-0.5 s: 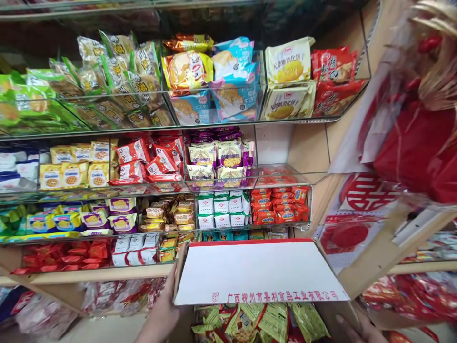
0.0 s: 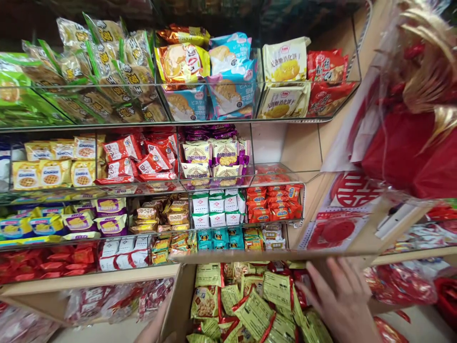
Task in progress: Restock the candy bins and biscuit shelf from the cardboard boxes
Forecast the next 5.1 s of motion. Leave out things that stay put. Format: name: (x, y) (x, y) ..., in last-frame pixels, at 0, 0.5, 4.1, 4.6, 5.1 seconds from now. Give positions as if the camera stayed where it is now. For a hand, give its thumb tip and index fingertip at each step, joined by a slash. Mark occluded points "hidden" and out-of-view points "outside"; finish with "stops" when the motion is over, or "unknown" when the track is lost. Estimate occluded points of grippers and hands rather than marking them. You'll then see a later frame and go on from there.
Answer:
cardboard box with white and red flaps: (264, 305) (265, 315) (272, 235) stops
left hand: (166, 328)/(171, 287) (179, 299)/(179, 264) (267, 259)/(272, 257) unknown
right hand: (311, 286)/(303, 272) (297, 278)/(291, 273) unknown

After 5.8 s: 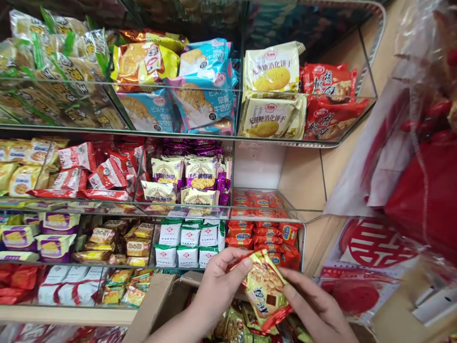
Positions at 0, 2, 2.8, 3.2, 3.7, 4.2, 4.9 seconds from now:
yellow biscuit packet with red ends: (266, 289) (272, 239) (247, 179) (245, 178) (249, 188) stops
left hand: (257, 263)/(256, 262) (228, 217)/(242, 220) (225, 221)/(236, 216) (227, 220)/(237, 217) (233, 223)/(241, 221) outside (252, 292)/(251, 305)
right hand: (285, 283)/(272, 269) (285, 239)/(275, 220) (247, 174)/(251, 172) (247, 180)/(251, 177) (270, 323)/(268, 328) outside (291, 313)/(290, 319)

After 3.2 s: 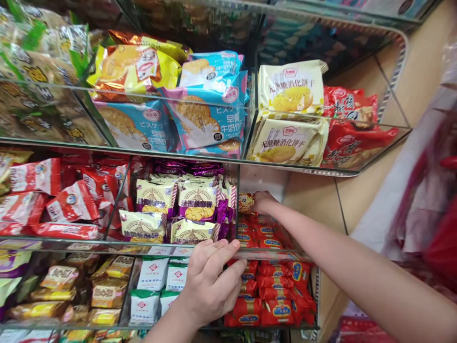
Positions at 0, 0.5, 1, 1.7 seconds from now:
yellow biscuit packet with red ends: (247, 202) (256, 220) stops
left hand: (233, 271)/(246, 266) (241, 277)/(251, 273) outside outside
right hand: (250, 205)/(254, 201) outside outside outside

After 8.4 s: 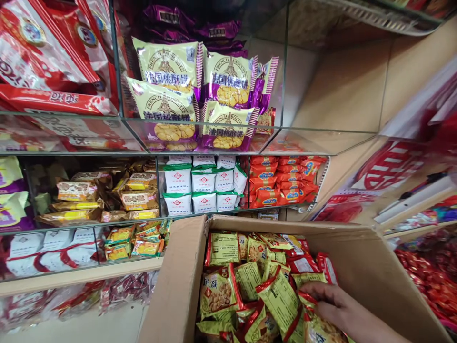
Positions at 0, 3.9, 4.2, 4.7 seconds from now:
right hand: (313, 306)/(301, 301) (315, 329)/(306, 333) outside/(305, 342) outside/(310, 328)

